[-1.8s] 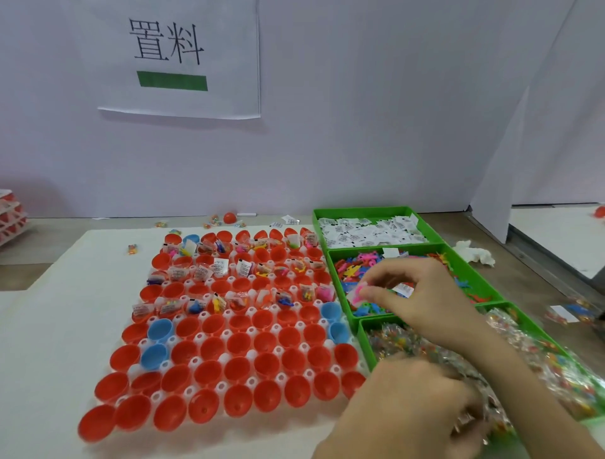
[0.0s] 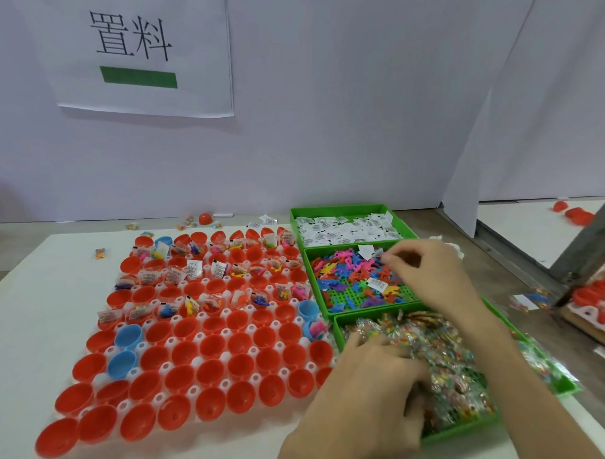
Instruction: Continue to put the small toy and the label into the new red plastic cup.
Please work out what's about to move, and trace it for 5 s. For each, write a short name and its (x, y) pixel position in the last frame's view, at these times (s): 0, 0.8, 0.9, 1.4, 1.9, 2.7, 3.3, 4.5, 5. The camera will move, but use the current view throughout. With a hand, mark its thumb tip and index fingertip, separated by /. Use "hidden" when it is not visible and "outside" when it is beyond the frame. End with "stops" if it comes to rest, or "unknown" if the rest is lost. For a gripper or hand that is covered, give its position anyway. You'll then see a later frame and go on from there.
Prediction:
small yellow toy: hidden hidden hidden hidden (389, 266) (367, 276) (366, 287) (362, 271) (366, 275)
white printed label: (377, 285) (377, 285) (377, 285) (377, 285) (377, 285) (377, 285) (373, 289) (363, 284) (357, 284)

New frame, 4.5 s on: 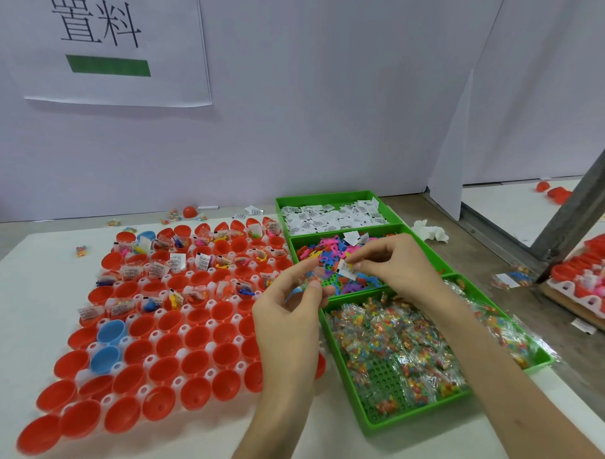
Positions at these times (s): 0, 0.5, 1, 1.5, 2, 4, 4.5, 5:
small yellow toy: (346, 256) (346, 260) (337, 253) (322, 279) (311, 273) hidden hidden (275, 320)
white printed label: (347, 270) (338, 269) (325, 281) (311, 275) hidden hidden hidden (274, 312)
left hand: (315, 279)/(318, 257) (327, 268)/(320, 250) (317, 275)/(326, 259) (314, 273)/(317, 263) (308, 273)/(310, 262) unknown
right hand: (350, 265)/(345, 261) (351, 266)/(344, 258) (337, 260)/(333, 242) (323, 269)/(318, 261) (309, 263)/(304, 258) unknown

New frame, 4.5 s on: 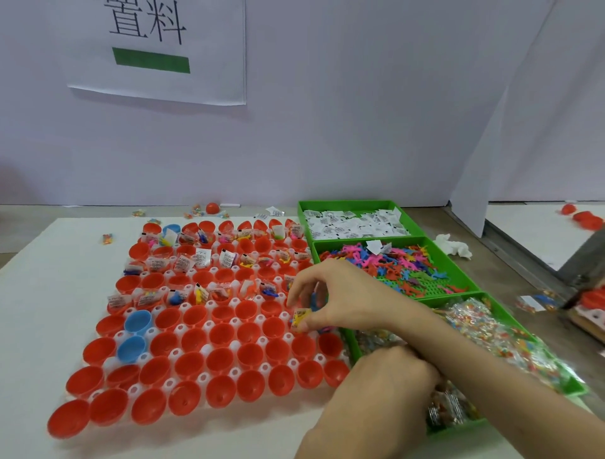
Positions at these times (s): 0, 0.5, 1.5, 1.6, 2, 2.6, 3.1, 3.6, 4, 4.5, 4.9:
white printed label: (374, 246) (384, 244) (418, 238) (425, 241) (396, 306) (381, 298) (374, 305) (362, 293) (365, 295) (354, 292) (354, 290)
small orange-red toy: hidden hidden hidden hidden hidden hidden (410, 287) (378, 269) (370, 275) (341, 311) (361, 290)
clear candy packet: hidden hidden (403, 315) (388, 319) (387, 318) (384, 315) (382, 314) (374, 305) (371, 307) (356, 302) (362, 302)

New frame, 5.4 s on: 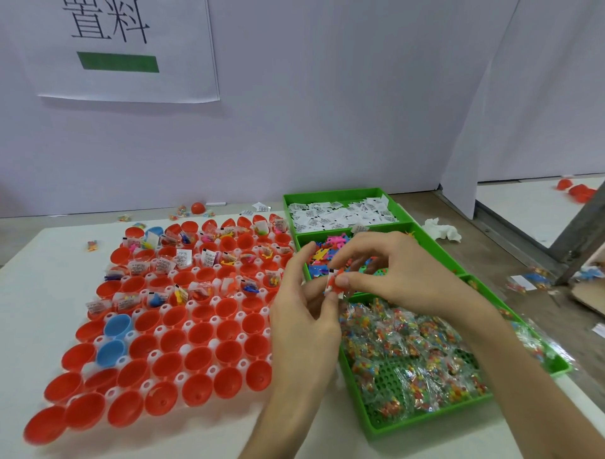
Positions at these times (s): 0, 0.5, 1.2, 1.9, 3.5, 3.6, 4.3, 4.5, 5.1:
white printed label: (333, 282) (324, 279) hidden hidden (253, 318) stops
small orange-red toy: (337, 283) (330, 278) hidden hidden (254, 324) stops
white paper label: hidden hidden hidden hidden hidden hidden (359, 240) (345, 254) (331, 262)
small orange toy: hidden hidden hidden hidden hidden hidden (363, 259) (350, 271) (326, 268)
clear candy packet: hidden hidden hidden hidden hidden hidden (345, 275) (334, 274) (321, 270)
left hand: (338, 286)/(320, 238) (331, 282)/(307, 259) unknown

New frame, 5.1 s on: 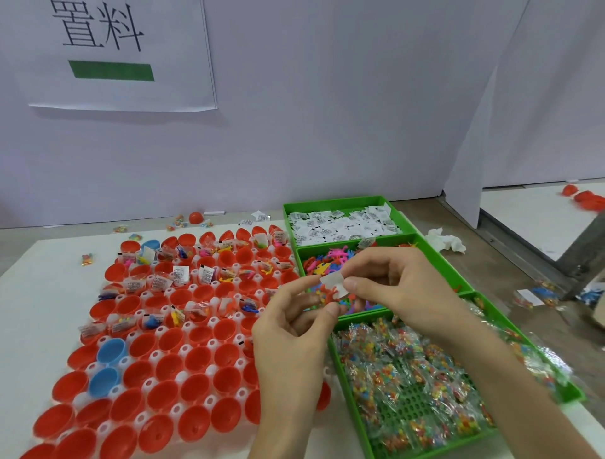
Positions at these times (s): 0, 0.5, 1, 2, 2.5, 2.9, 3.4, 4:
white paper label: (334, 284) (324, 294) (337, 300) (347, 305) (353, 311) (347, 309) (345, 313) (339, 300)
clear candy packet: (323, 296) (333, 304) (347, 310) hidden hidden hidden hidden hidden
small pink toy: hidden hidden hidden (393, 263) (393, 263) (409, 262) (404, 261) (368, 265)
left hand: (340, 302)/(328, 277) (344, 300)/(334, 280) (337, 298)/(351, 285) (338, 308)/(339, 308) (342, 311)/(351, 312) (336, 308)/(348, 309) (332, 308)/(345, 306) (325, 300)/(333, 298)
right hand: (343, 283)/(338, 280) (341, 287)/(331, 288) (339, 292)/(339, 290) (412, 281)/(393, 258) (399, 275)/(385, 262) (410, 260)/(403, 244) (399, 272)/(385, 262) (376, 276)/(371, 254)

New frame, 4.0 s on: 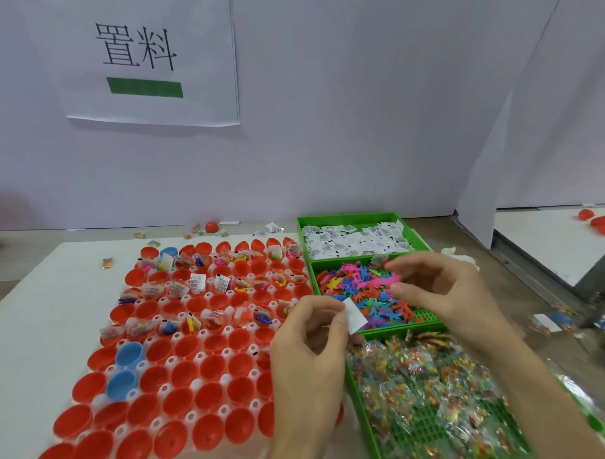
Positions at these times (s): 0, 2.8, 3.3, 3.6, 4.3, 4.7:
white paper label: (353, 315) (237, 356) stops
small pink toy: (384, 281) (239, 363) stops
right hand: (392, 293)/(387, 271) (231, 332)/(228, 331) (350, 273)/(348, 277) (374, 315)/(374, 317) (371, 257)/(375, 257) (384, 236)/(381, 245)

